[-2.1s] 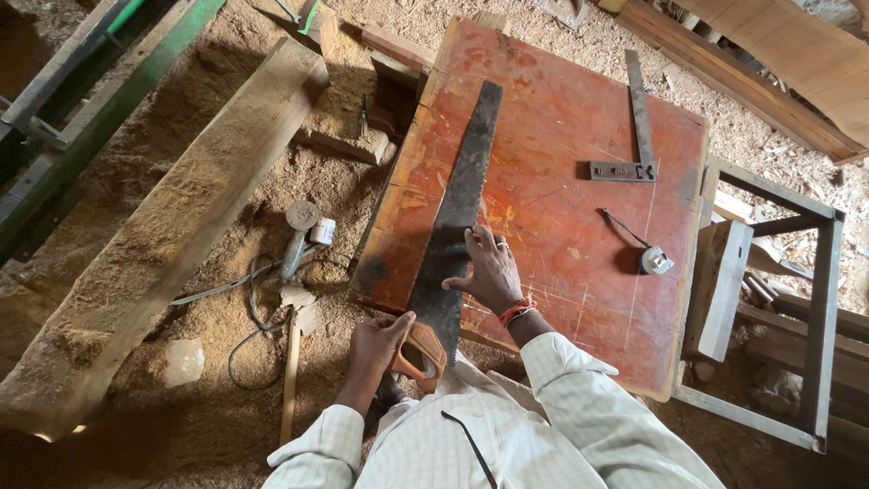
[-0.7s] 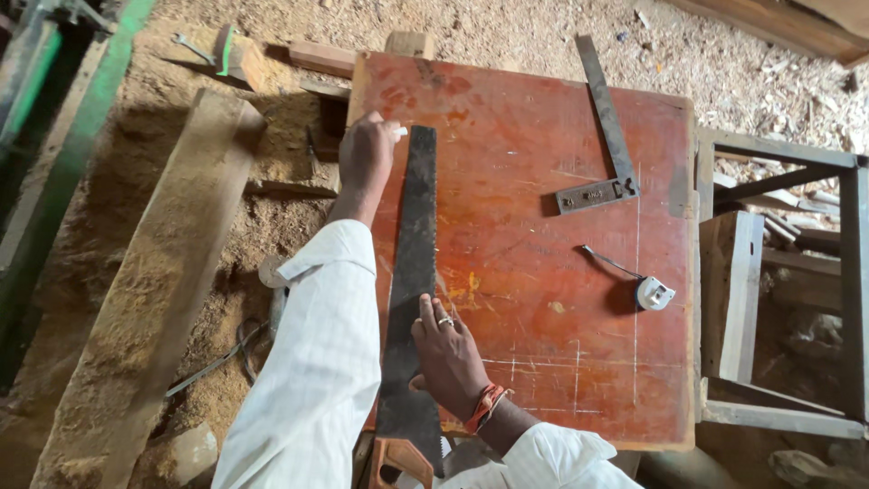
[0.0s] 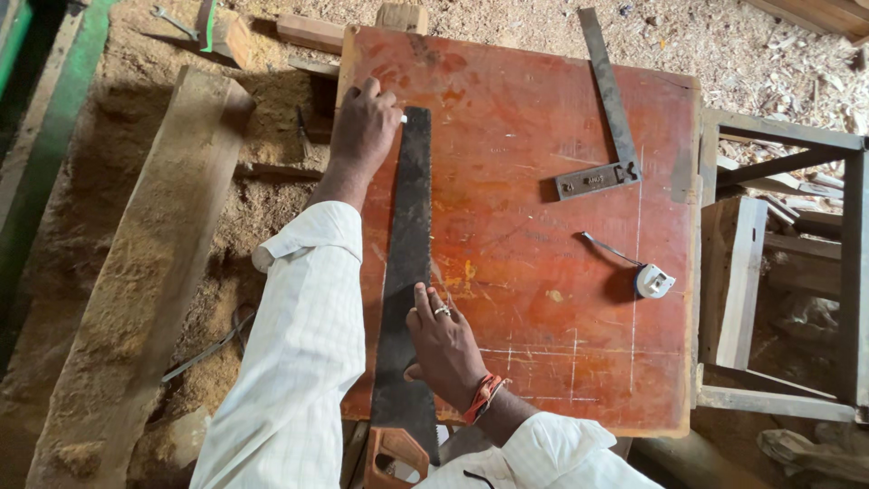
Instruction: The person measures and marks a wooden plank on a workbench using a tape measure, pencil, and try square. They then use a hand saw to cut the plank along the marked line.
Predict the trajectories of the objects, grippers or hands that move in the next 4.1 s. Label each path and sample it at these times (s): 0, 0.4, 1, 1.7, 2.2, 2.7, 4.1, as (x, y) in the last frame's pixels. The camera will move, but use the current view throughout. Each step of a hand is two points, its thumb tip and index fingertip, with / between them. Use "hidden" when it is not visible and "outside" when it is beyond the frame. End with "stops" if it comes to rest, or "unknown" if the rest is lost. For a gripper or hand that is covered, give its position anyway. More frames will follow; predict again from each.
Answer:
hand saw with orange handle: (406, 302) (404, 303) (402, 325) (450, 342) (710, 397) (826, 392) (781, 387)
white chalk stick: (402, 118) (391, 188) (405, 303) (424, 465) (477, 475) (374, 384) (382, 352)
left hand: (390, 115)/(390, 117) (376, 186)/(375, 187) (363, 338)/(364, 330) (419, 486)/(427, 465) outside/(476, 461) (392, 375)/(396, 358) (375, 343)/(389, 343)
right hand: (408, 379)/(414, 314) (408, 383)/(413, 321) (407, 390)/(413, 327) (491, 413)/(489, 376) (684, 485)/(678, 463) (822, 444)/(813, 440) (789, 453)/(775, 449)

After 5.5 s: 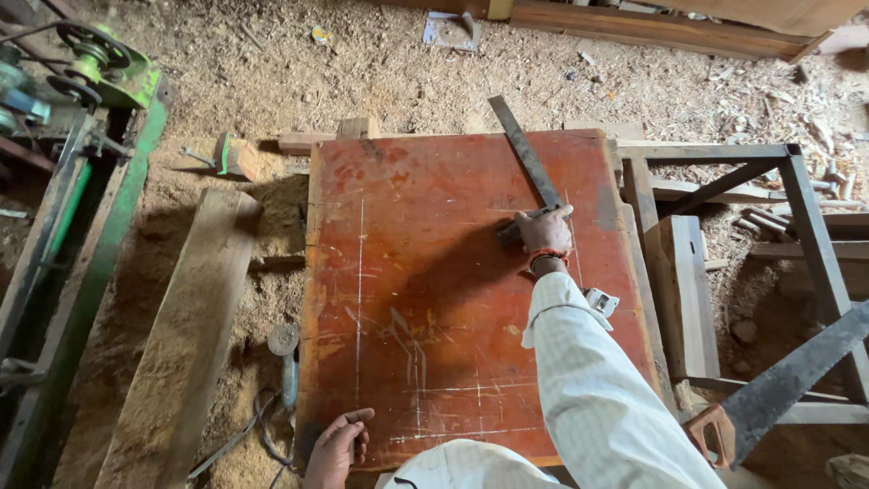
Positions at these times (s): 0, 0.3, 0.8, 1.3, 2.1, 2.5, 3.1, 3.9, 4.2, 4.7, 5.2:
metal try square: (534, 170) (476, 212) (396, 320) (435, 380) stops
blue and silver tape measure: (600, 303) (600, 303) (600, 303) (600, 303) (462, 320) (451, 306) (500, 281) (584, 209) stops
left hand: (357, 422)/(369, 414) (355, 420)/(368, 412) (307, 417)/(317, 407) (349, 403)/(361, 400) (435, 334)/(441, 329) (428, 305)/(432, 312) (405, 294)/(398, 291) (363, 225)/(361, 221) (364, 225)/(361, 221) (345, 228)/(348, 227) (349, 228)/(348, 225)
right hand: (519, 214)/(576, 208) (494, 254)/(548, 222) (442, 358)/(465, 305) (549, 365)/(553, 344) (445, 331)/(452, 311) (435, 310)/(440, 293) (490, 284)/(480, 272) (577, 208)/(582, 204) (581, 208)/(582, 202) (564, 213)/(567, 214) (576, 213)/(579, 208)

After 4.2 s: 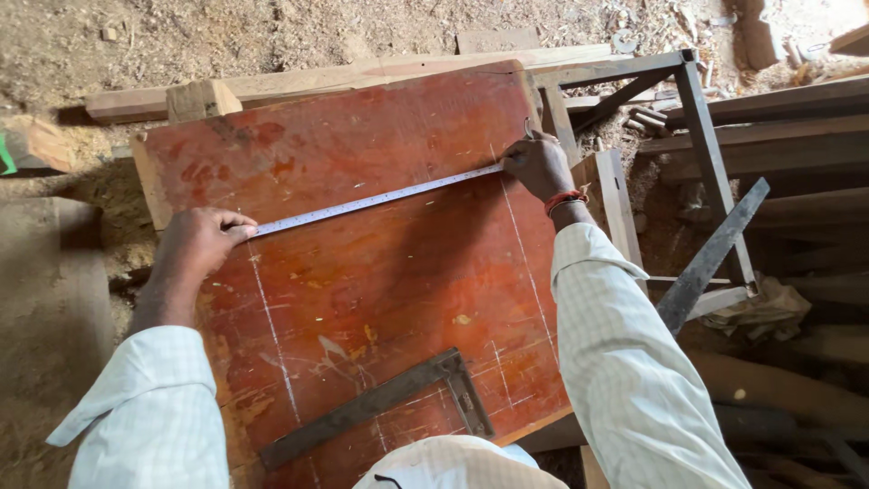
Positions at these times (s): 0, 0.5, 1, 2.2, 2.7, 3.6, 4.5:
left hand: (255, 231)/(249, 225) (230, 240)/(233, 236) (235, 238)/(231, 232) (235, 238)/(230, 232) (234, 238)/(230, 233) (243, 239)/(239, 235) (216, 327)/(226, 315)
right hand: (508, 163)/(508, 156) (491, 171)/(494, 170) (505, 171)/(507, 165) (501, 165)/(503, 160) (502, 164)/(503, 159) (506, 167)/(508, 165) (503, 167)/(507, 165)

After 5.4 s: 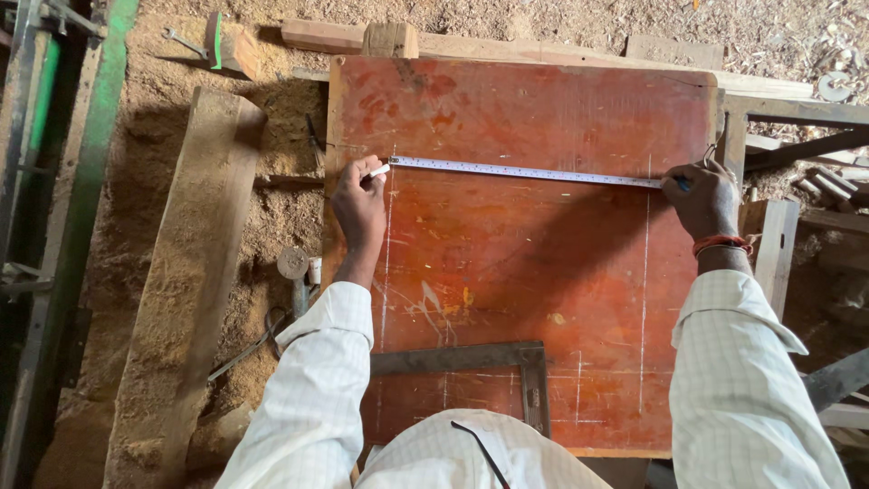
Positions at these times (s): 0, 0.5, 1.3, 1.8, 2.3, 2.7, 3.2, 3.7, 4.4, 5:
metal try square: (468, 357) (468, 357) (468, 357) (468, 357) (468, 357) (468, 357) (468, 357) (468, 357) (490, 300) (452, 123)
blue and silver tape measure: (679, 183) (678, 183) (682, 185) (680, 188) (684, 204) (554, 369) (505, 395) (629, 383) stops
white chalk stick: (379, 171) (386, 169) (652, 198) (673, 171) (452, 362) hidden hidden hidden hidden hidden
left hand: (381, 175)/(373, 164) (373, 172)/(379, 173) (638, 201)/(642, 201) (661, 171)/(666, 169) (448, 340)/(459, 349) (368, 382)/(378, 357) (460, 406)/(463, 385) (370, 399)/(365, 370) (393, 373)/(375, 344) (370, 377)/(366, 364)
right hand: (665, 182)/(670, 181) (665, 180)/(670, 179) (673, 181)/(676, 179) (675, 185)/(673, 182) (674, 199)/(678, 197) (538, 366)/(540, 359) (513, 390)/(513, 373) (576, 407)/(586, 404) (543, 332)/(554, 310) (473, 72)/(459, 42)

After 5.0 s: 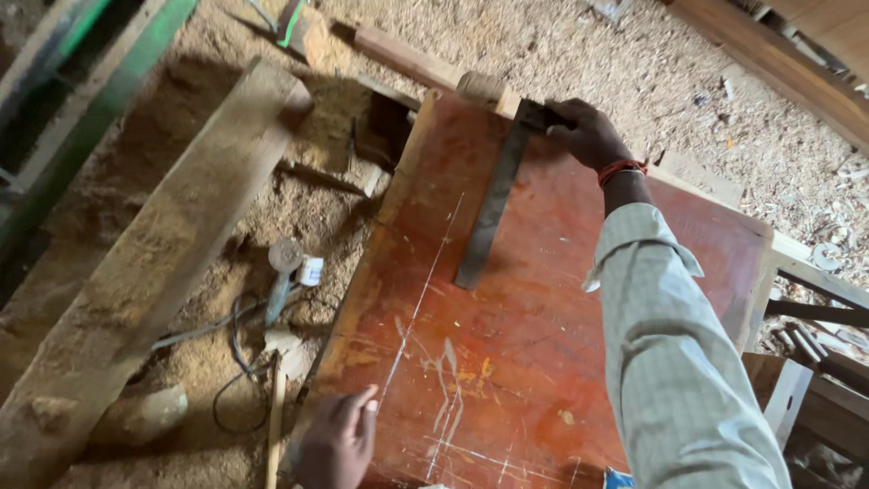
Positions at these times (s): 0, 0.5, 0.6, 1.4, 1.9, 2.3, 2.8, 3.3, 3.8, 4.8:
metal try square: (505, 170) (495, 166) (491, 163) (489, 158) (486, 159) (481, 161) (476, 166) (473, 168) stops
white chalk stick: hidden hidden hidden (285, 453) (326, 405) (360, 366) (401, 254) (438, 205) (431, 206) (443, 204)
left hand: (369, 403)/(370, 389) (322, 415)/(318, 400) (325, 418)/(320, 404) (299, 454)/(292, 421) (389, 485)/(394, 465) (360, 376)/(355, 346) (401, 265)/(398, 250) (432, 207)/(432, 187) (427, 207)/(424, 194) (434, 206)/(439, 198)
right hand: (554, 135)/(551, 104) (535, 127)/(533, 98) (532, 123)/(530, 94) (524, 117)/(515, 99) (525, 117)/(516, 100) (521, 117)/(512, 99) (520, 121)/(509, 101) stops

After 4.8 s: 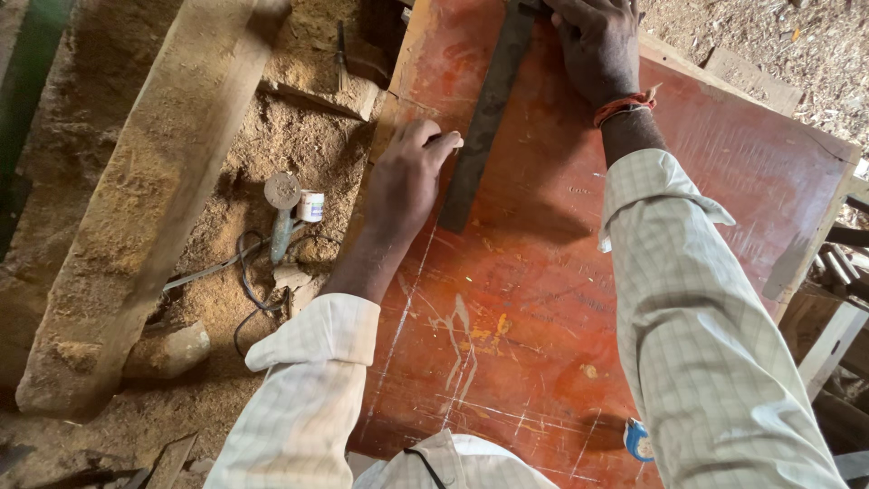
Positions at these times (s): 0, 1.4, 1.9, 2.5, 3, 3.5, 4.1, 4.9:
metal try square: (494, 92) (487, 311) (588, 331) (670, 399) (740, 131) (744, 175) (760, 206) (765, 204)
white chalk stick: (458, 141) hidden hidden hidden hidden (674, 486) (713, 474) (747, 418)
left hand: (446, 144)/(452, 133) (489, 382)/(493, 350) (519, 354)/(506, 357) (631, 335)/(617, 318) (778, 56)/(759, 38) (790, 135)/(843, 49) (827, 148)/(842, 105) (824, 150)/(838, 109)
right hand: (563, 14)/(549, 0) (569, 349)/(564, 338) (527, 432)/(523, 436) (621, 408)/(608, 406) outside outside/(668, 476) (720, 475)/(714, 453) (746, 431)/(753, 415)

